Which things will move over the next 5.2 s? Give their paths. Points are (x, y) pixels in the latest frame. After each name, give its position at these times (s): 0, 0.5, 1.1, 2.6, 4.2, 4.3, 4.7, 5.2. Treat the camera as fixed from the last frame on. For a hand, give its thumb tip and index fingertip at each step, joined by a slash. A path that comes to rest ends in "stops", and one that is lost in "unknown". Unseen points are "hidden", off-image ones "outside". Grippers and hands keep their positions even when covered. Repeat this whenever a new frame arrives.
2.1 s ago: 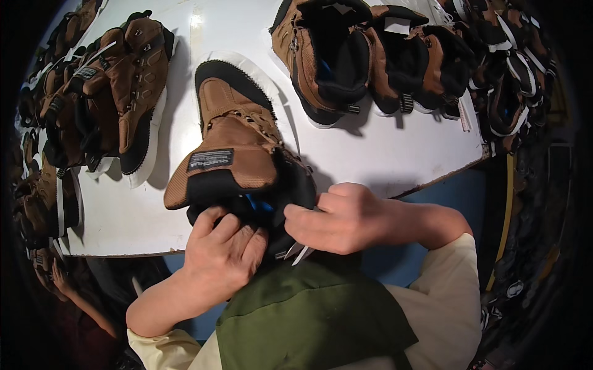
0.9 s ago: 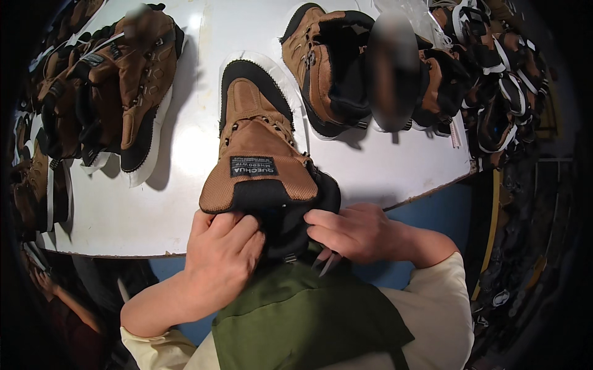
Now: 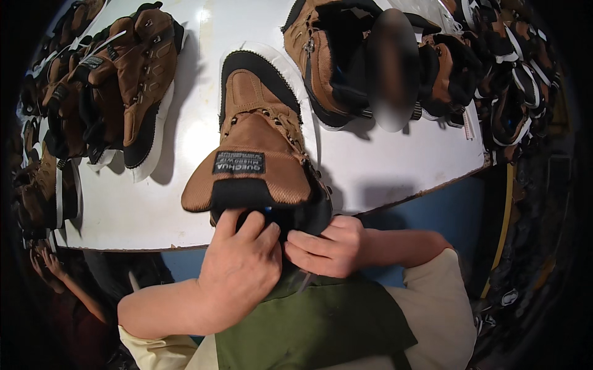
brown hiking boot upper: (261, 148) (252, 164) (255, 167) (234, 141) (198, 128) stops
brown hiking boot upper: (327, 57) (327, 57) (327, 57) (336, 53) (293, 126) (294, 126) (290, 127) (283, 133)
small metal thread snips: (304, 277) (283, 302) (298, 292) hidden (323, 247) (324, 246) (320, 256) (322, 261)
left hand: (268, 253)/(264, 246) (237, 270)/(241, 259) (261, 267)/(266, 259) (236, 235)/(231, 219) (275, 222)/(290, 200) (274, 221)/(290, 200) (270, 231)/(286, 214) (271, 243)/(284, 231)
right hand: (302, 251)/(291, 247) (287, 274)/(272, 270) (299, 267)/(290, 267) (354, 114)/(352, 89) (323, 229)/(321, 215) (324, 229)/(322, 215) (324, 235)/(318, 226) (326, 239)/(318, 229)

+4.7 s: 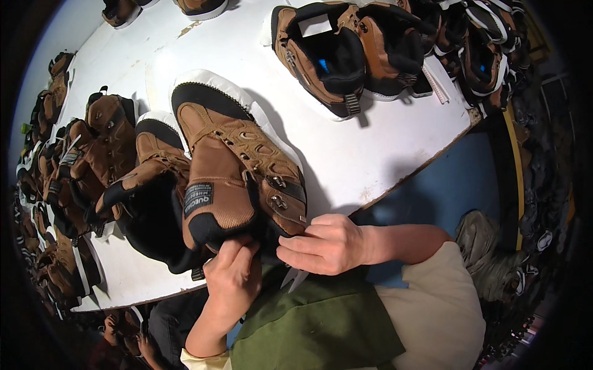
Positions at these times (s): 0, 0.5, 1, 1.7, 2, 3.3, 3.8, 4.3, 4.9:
brown hiking boot upper: (239, 165) (234, 172) (237, 169) (239, 166) (235, 168) (234, 176) (234, 174) (257, 188) (260, 188)
small metal thread snips: (296, 277) (298, 281) (302, 278) (301, 271) (297, 273) (291, 279) (290, 283) (298, 299) (309, 295)
left hand: (251, 261)/(257, 245) (253, 272)/(258, 260) (269, 272)/(272, 248) (268, 258)/(274, 238) (265, 256)/(267, 241) (246, 261)/(249, 266) (255, 261)/(254, 257) (259, 272)/(245, 253) (256, 247)/(261, 237)
right hand: (297, 256)/(284, 250) (299, 259)/(286, 253) (302, 257)/(288, 252) (303, 249)/(289, 243) (300, 252)/(288, 247) (296, 257)/(281, 253) (293, 262)/(279, 258) (307, 279)/(295, 273) (317, 277)/(300, 273)

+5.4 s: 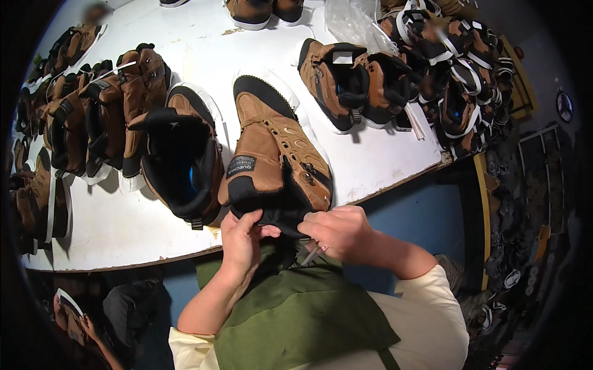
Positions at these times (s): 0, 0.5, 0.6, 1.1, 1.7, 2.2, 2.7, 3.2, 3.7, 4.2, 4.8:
brown hiking boot upper: (275, 155) (276, 149) (280, 149) (292, 150) (280, 163) (261, 156) (263, 159) (262, 154) (271, 138) stops
small metal thread snips: (311, 253) (328, 229) (328, 230) (329, 234) (335, 219) (312, 259) (314, 241) (313, 242) (307, 218) (328, 203) (326, 202)
left hand: (256, 210)/(263, 203) (258, 202)/(256, 186) (264, 204)/(257, 184) (253, 214)/(261, 203) (278, 220)/(283, 211) (258, 223)/(262, 217) (263, 218)/(271, 206) (263, 220)/(276, 209) (273, 206)/(280, 196) (287, 197)/(291, 188) (287, 196)/(291, 185)
right hand: (308, 242)/(303, 229) (312, 226)/(315, 213) (313, 226)/(314, 216) (319, 225)/(317, 218) (326, 214)/(324, 206) (318, 236)/(317, 229) (315, 222)/(318, 217) (310, 223)/(319, 217) (300, 205)/(310, 203) (309, 194)/(317, 189) (314, 194)/(315, 188)

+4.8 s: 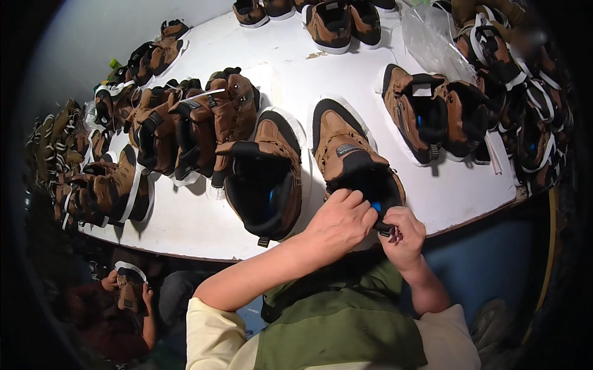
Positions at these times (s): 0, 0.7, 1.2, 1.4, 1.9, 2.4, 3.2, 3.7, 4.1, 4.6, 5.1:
brown hiking boot upper: (266, 176) (266, 176) (260, 194) (259, 199) (268, 200) (272, 209) (257, 209) (173, 247) (166, 247) (161, 250) (159, 249)
brown hiking boot upper: (354, 165) (370, 143) stops
small metal thread snips: (395, 235) (332, 272) (296, 281) (299, 281) (304, 283) (305, 293) (309, 299) (242, 273) (196, 248) (162, 252) (173, 252)
left hand: (360, 225)/(365, 216) (237, 223)/(245, 206) (262, 251)/(256, 237) (267, 259)/(265, 241) (274, 257)/(285, 243) (276, 272)/(289, 257) (284, 286)/(289, 273) (221, 304)/(219, 290) (179, 284)/(177, 282) (178, 291)/(177, 287) (179, 294)/(177, 286)
right hand: (385, 225)/(387, 221) (314, 250)/(309, 217) (302, 260)/(298, 260) (307, 266)/(299, 260) (312, 267)/(307, 262) (311, 276)/(306, 271) (313, 291)/(298, 280) (235, 300)/(222, 297) (189, 260)/(172, 236) (161, 254)/(147, 242) (164, 257)/(151, 246)

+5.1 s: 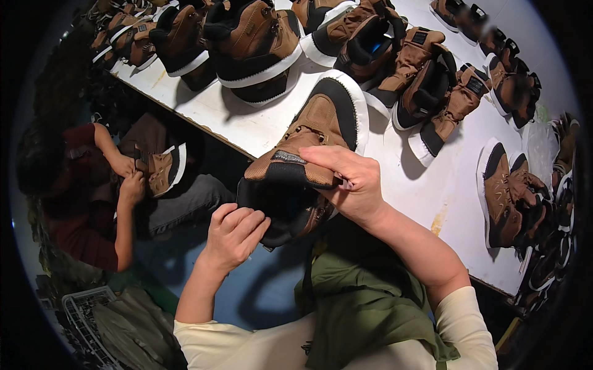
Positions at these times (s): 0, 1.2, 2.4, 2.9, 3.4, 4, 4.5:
brown hiking boot upper: (304, 162) (306, 155) (349, 180) (365, 151) (367, 191) (305, 218) (304, 222)
small metal thread snips: (343, 183) (349, 171) hidden (394, 198) hidden hidden (392, 234)
left hand: (258, 230)/(268, 219) (264, 241)/(249, 228) (308, 234)/(320, 209) (363, 191)/(360, 159) (399, 202)/(390, 173) (364, 247)/(348, 235) (368, 255)/(353, 248)
right hand: (305, 177)/(304, 152) (310, 169)/(311, 140) (374, 148)/(369, 136) (382, 213)/(386, 179) (397, 228)/(393, 208) (369, 252)/(373, 233) (371, 257)/(370, 240)

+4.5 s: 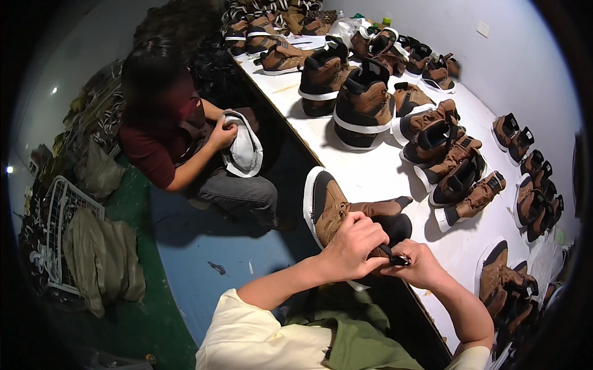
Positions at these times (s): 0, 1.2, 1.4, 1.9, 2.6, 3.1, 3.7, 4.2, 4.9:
brown hiking boot upper: (354, 222) (385, 223) (391, 223) (410, 211) (439, 207) (421, 209) (413, 229) (410, 225) (407, 233)
small metal thread snips: (404, 261) (423, 280) (424, 282) (453, 245) (479, 251) (470, 251) (473, 248) (460, 245) (449, 253)
left hand: (386, 260)/(382, 244) (402, 271)/(402, 256) (405, 274)/(405, 259) (351, 229)/(353, 224) (437, 270)/(444, 253) (431, 255)/(430, 248) (425, 262)/(417, 262) (418, 247)/(432, 236) (405, 245)/(405, 241)
right hand: (383, 273)/(387, 260) (408, 275)/(417, 261) (412, 277)/(420, 265) (425, 243)/(431, 237) (473, 245)/(460, 234) (463, 248)/(453, 238) (459, 242)/(454, 241) (452, 237)/(441, 228) (434, 254)/(435, 250)

